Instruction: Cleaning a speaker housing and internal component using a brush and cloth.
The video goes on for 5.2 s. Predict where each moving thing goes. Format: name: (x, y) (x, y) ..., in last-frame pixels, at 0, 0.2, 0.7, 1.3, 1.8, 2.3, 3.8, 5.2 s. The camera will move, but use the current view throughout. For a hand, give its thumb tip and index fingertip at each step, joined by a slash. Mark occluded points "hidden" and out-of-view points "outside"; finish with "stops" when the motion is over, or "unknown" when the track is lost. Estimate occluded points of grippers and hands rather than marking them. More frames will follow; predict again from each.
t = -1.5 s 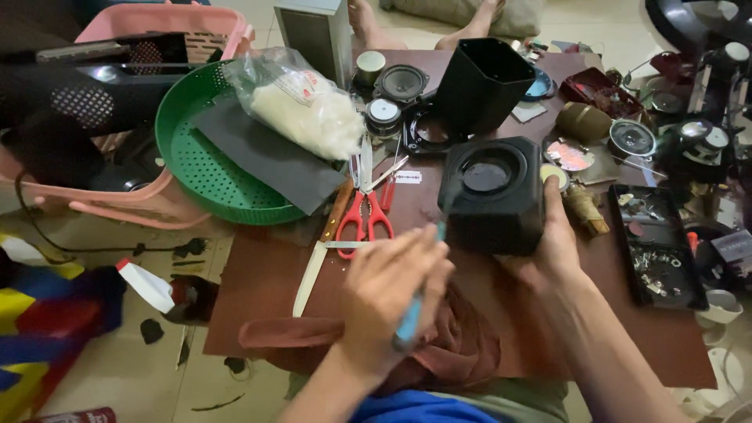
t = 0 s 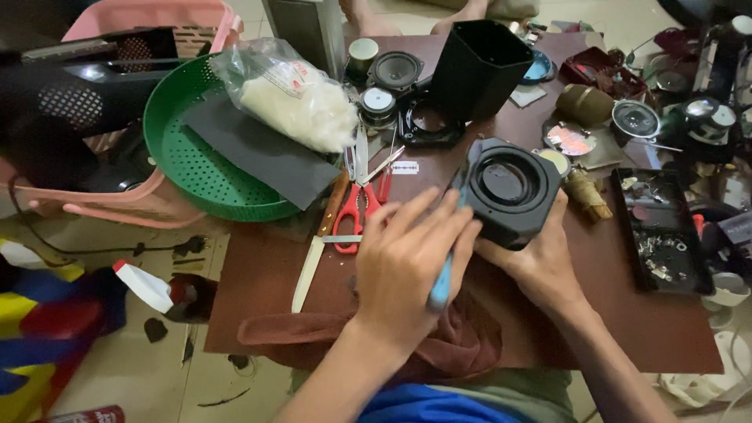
black octagonal speaker housing: (508, 193) (504, 193) (510, 192) (511, 201) (469, 184) (485, 177) (458, 192) (468, 184)
blue toothbrush: (450, 247) (436, 260) (389, 236) (414, 239) (414, 239) (417, 223) (422, 274) (423, 284)
left hand: (468, 230)/(466, 212) (460, 243)/(455, 225) (409, 237)/(399, 218) (437, 244)/(427, 199) (444, 170)/(426, 149) (424, 262)/(421, 245) (483, 262)/(433, 269) (472, 259)/(443, 271)
right hand: (475, 239)/(530, 185) (475, 243)/(530, 182) (478, 233)/(552, 182) (571, 182)/(521, 187) (550, 179)/(478, 233) (539, 218)/(522, 236) (455, 227)/(508, 164) (459, 217)/(511, 146)

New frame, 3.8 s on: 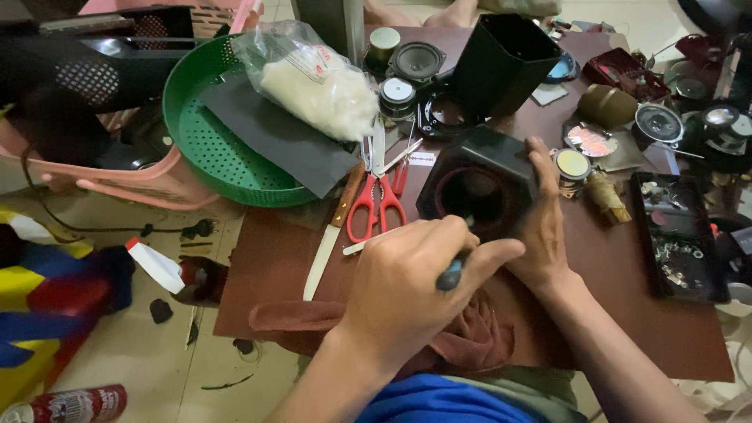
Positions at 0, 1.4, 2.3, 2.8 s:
blue toothbrush: (455, 261) (463, 268) (470, 255) (502, 280)
left hand: (516, 252)/(462, 257) (511, 247)/(479, 258) (516, 219)/(476, 242) (527, 235)/(494, 253)
right hand: (474, 219)/(536, 156) (478, 210)/(539, 139) (476, 210)/(522, 156) (491, 212)/(519, 160)

